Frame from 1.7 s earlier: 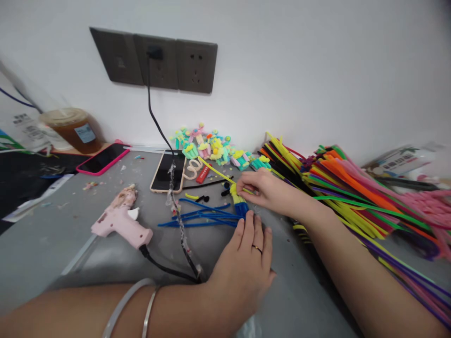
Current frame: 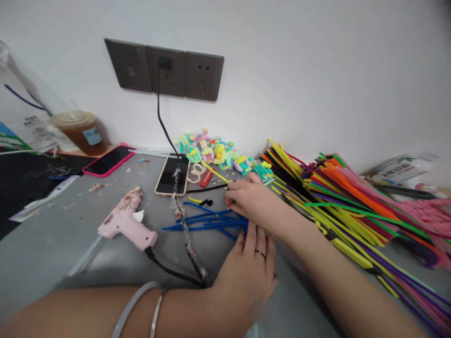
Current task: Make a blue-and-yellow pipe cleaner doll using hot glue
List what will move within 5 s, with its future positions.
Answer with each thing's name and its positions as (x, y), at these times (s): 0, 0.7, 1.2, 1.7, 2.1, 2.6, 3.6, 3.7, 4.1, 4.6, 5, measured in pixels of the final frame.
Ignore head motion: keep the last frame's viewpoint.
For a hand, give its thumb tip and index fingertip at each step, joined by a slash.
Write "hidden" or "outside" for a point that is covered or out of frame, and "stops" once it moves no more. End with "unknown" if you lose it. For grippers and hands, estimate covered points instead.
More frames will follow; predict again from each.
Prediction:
left hand: (278, 272)/(271, 234) (277, 275)/(272, 234) (276, 275)/(272, 234) (276, 272)/(272, 233) (276, 273)/(272, 233) (276, 273)/(272, 233) (275, 274)/(271, 233) (276, 275)/(271, 233) (275, 275)/(275, 235) (272, 278)/(276, 239) (272, 266)/(282, 240)
right hand: (231, 201)/(232, 209) (246, 189)/(247, 194) (248, 196)/(249, 200) (247, 199)/(248, 204) (249, 199)/(249, 202) (248, 200)/(247, 205) (248, 199)/(247, 203) (247, 200)/(247, 205) (253, 186)/(254, 192) (251, 194)/(250, 199) (250, 199)/(249, 200)

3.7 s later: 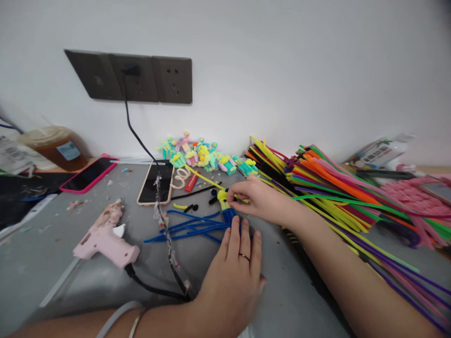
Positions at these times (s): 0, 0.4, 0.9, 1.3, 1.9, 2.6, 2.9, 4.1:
pink hot glue gun: (104, 238) (104, 238) (104, 238) (104, 238) (104, 238) (104, 238) (104, 238) (93, 243)
blue pipe cleaner: hidden hidden hidden hidden (210, 247) (197, 256) (192, 250) (217, 271)
blue pipe cleaner: hidden hidden hidden (201, 258) (241, 246) (251, 278) (190, 263) (190, 278)
left hand: (266, 275)/(258, 233) (266, 276)/(262, 234) (263, 279)/(263, 239) (260, 268)/(267, 239) (265, 285)/(262, 263) (238, 259)/(238, 253) (241, 259)/(238, 254) (125, 273)/(114, 241)
right hand: (232, 202)/(232, 206) (236, 187)/(238, 193) (236, 195)/(237, 200) (236, 200)/(235, 201) (235, 180)/(250, 194) (238, 174)/(250, 191) (240, 172)/(249, 191) (222, 221)/(231, 223)

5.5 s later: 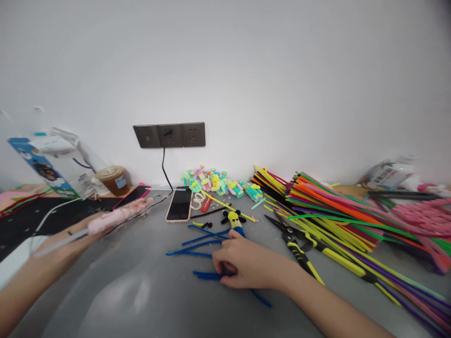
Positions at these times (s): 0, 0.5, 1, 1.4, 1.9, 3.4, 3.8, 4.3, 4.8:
pink hot glue gun: hidden (131, 236) (132, 246) stops
blue pipe cleaner: (227, 275) (228, 275) (219, 274) (221, 263) (228, 211) (252, 203) (249, 218) (251, 200) (253, 219)
right hand: (224, 285)/(224, 280) (224, 284)/(224, 279) (225, 276)/(227, 281) (226, 267)/(225, 267) (228, 214)/(231, 214) (233, 205)/(236, 210) (227, 214)/(233, 220) (230, 208)/(231, 212) (226, 216)/(232, 219)

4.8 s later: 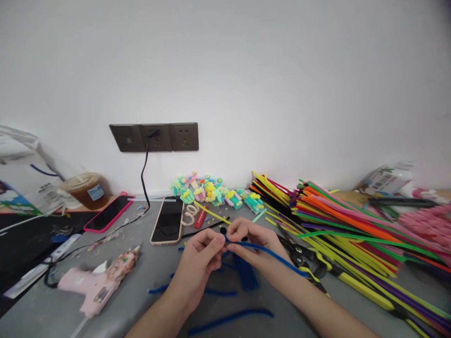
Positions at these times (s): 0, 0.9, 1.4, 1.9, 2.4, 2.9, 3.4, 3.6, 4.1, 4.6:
blue pipe cleaner: (262, 249) (245, 242) (241, 234) (254, 228) (255, 233) (256, 258) (251, 226) (244, 228) (241, 230) (247, 229)
left hand: (227, 234)/(222, 248) (244, 279)/(248, 294) (244, 269)/(240, 287) (243, 256)/(236, 268) (239, 251)/(225, 257) (225, 236)/(220, 247) (231, 240)/(226, 252) (239, 252)/(231, 265) (246, 260)/(243, 277) (242, 254)/(239, 261)
right hand: (227, 244)/(235, 247) (247, 276)/(242, 275) (238, 263)/(235, 258) (232, 247)/(235, 244) (231, 243)/(235, 244) (229, 251)/(226, 255) (235, 239)/(233, 243) (238, 247)/(235, 250) (234, 250)/(235, 249) (233, 245)/(234, 243)

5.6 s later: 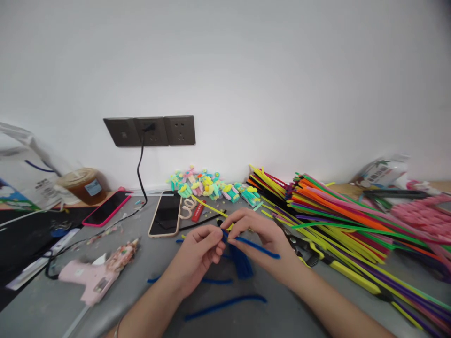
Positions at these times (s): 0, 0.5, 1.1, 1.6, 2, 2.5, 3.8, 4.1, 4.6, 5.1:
blue pipe cleaner: (248, 243) (247, 238) (245, 225) (236, 234) (233, 233) (239, 234) (241, 242) (231, 245) (238, 234) (240, 240)
left hand: (227, 231)/(223, 240) (227, 230)/(219, 237) (232, 239)/(223, 248) (238, 257)/(229, 262) (243, 258)/(235, 262) (243, 263)/(235, 263) (228, 235)/(218, 241) (222, 229)/(210, 240) (230, 235)/(224, 247) (239, 253)/(231, 266)
right hand: (230, 239)/(229, 242) (227, 238)/(230, 239) (233, 237)/(234, 237) (233, 253)/(229, 254) (230, 247)/(224, 247) (232, 253)/(231, 252) (230, 240)/(236, 248) (222, 246)/(226, 251) (232, 237)/(228, 237) (236, 249)/(235, 248)

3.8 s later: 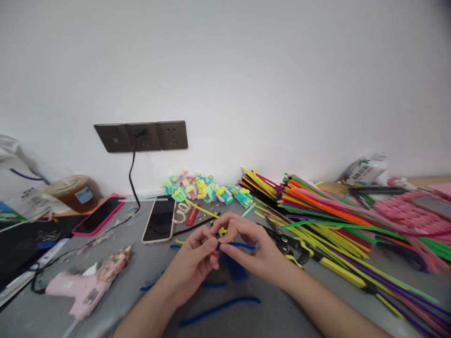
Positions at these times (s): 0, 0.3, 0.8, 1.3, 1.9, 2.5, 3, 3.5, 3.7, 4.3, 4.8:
blue pipe cleaner: (233, 244) (223, 248) (230, 236) (231, 243) (226, 235) (227, 242) (225, 247) (216, 247) (216, 249) (225, 248) (225, 235)
left hand: (219, 239)/(211, 245) (213, 233)/(203, 244) (221, 238)/(216, 251) (229, 256)/(223, 269) (229, 245)/(215, 257) (223, 239)/(220, 251) (219, 237)/(214, 244) (212, 239)/(211, 240) (214, 239)/(215, 246) (231, 261)/(225, 269) (230, 246)/(227, 252)
right hand: (221, 243)/(227, 251) (214, 249)/(218, 254) (223, 240)/(220, 240) (227, 252)/(227, 251) (221, 241)/(222, 240) (224, 239)/(220, 244) (223, 243)/(222, 250) (222, 251)/(213, 252) (226, 251)/(219, 259) (222, 255)/(222, 256) (219, 238)/(227, 243)

